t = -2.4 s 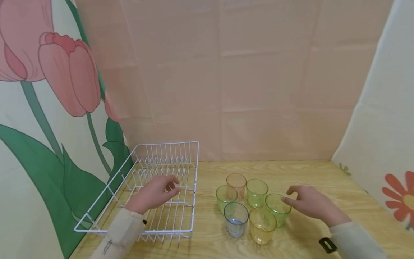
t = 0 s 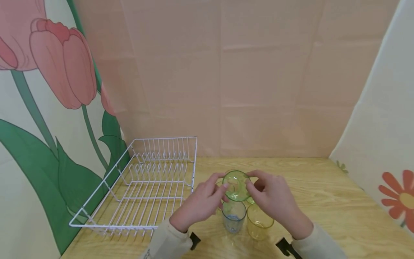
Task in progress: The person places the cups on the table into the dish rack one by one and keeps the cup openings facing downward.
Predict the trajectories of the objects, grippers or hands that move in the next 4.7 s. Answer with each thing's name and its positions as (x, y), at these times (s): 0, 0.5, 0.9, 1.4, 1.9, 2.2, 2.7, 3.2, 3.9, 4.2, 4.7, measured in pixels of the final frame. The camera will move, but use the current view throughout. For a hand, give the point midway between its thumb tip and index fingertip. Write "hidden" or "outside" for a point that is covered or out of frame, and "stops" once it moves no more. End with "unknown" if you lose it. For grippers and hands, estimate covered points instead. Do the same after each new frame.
green transparent cup: (236, 186) (239, 190) (238, 192) (234, 192) (233, 191) (233, 192) (233, 194) (232, 194) (232, 194) (230, 196) (225, 198)
left hand: (240, 179) (241, 181) (244, 184) (239, 178) (239, 179) (240, 182) (240, 186) (240, 189) (241, 183) (243, 189) (240, 196)
right hand: (256, 179) (258, 173) (254, 176) (250, 180) (250, 179) (251, 178) (248, 182) (248, 186) (243, 190) (242, 191) (237, 198)

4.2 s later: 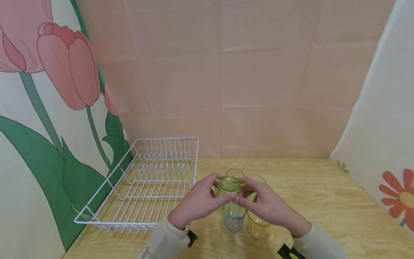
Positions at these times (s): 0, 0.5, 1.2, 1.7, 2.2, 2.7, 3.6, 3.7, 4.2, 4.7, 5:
green transparent cup: (230, 194) (226, 196) (186, 185) (154, 176) (138, 178) stops
yellow transparent cup: (258, 226) (258, 226) (258, 226) (258, 226) (258, 226) (258, 226) (258, 226) (258, 226) (258, 226) (258, 226) (254, 218)
left hand: (243, 188) (239, 195) (196, 182) (160, 169) (144, 176) (145, 180) (144, 175) (145, 174) (147, 169) (173, 181) (198, 190)
right hand: (242, 190) (237, 196) (239, 196) (242, 198) (246, 203) (246, 204) (254, 191) (257, 189) (265, 198) (268, 206) (269, 208)

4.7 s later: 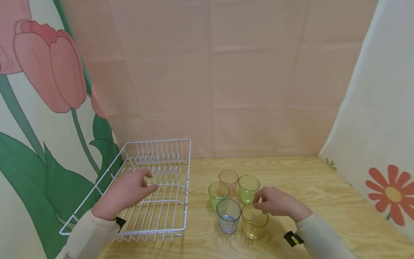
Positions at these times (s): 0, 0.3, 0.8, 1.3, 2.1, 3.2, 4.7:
yellow transparent cup: (254, 221) (255, 222) (257, 219) (254, 204) (237, 195) (237, 203) (232, 207)
left hand: (166, 185) (192, 193) (211, 196) (219, 190) (236, 189) (240, 194) (235, 193)
right hand: (263, 207) (265, 208) (271, 205) (272, 195) (257, 187) (253, 183) (246, 191)

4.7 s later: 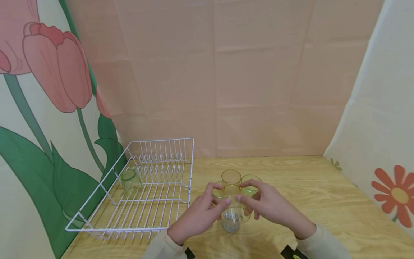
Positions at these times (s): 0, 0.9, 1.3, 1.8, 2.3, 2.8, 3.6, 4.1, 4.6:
yellow transparent cup: (234, 204) (232, 204) (233, 205) (233, 206) (231, 209) (229, 209) (226, 209) (205, 194) (171, 175)
left hand: (238, 193) (239, 197) (240, 201) (238, 195) (238, 196) (239, 196) (238, 201) (215, 187) (180, 169)
right hand: (248, 191) (249, 191) (247, 195) (246, 196) (244, 198) (242, 199) (240, 205) (241, 206) (244, 206)

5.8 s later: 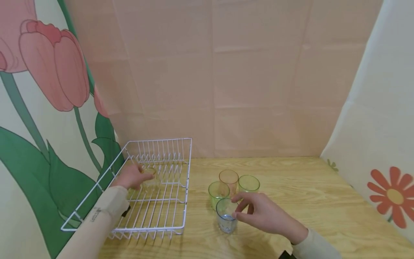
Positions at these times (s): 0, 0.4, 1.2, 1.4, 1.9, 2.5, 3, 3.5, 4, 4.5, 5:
blue transparent cup: (227, 216) (227, 216) (227, 216) (227, 216) (227, 216) (227, 216) (228, 215) (230, 214) (228, 207) stops
left hand: (159, 175) (159, 178) (156, 175) (157, 171) (180, 179) (207, 202) (214, 208) (219, 196) (224, 198) (226, 204) (229, 197)
right hand: (242, 211) (242, 212) (244, 210) (246, 207) (246, 201) (243, 204) (242, 205) (244, 204) (242, 199) (239, 198) (243, 193)

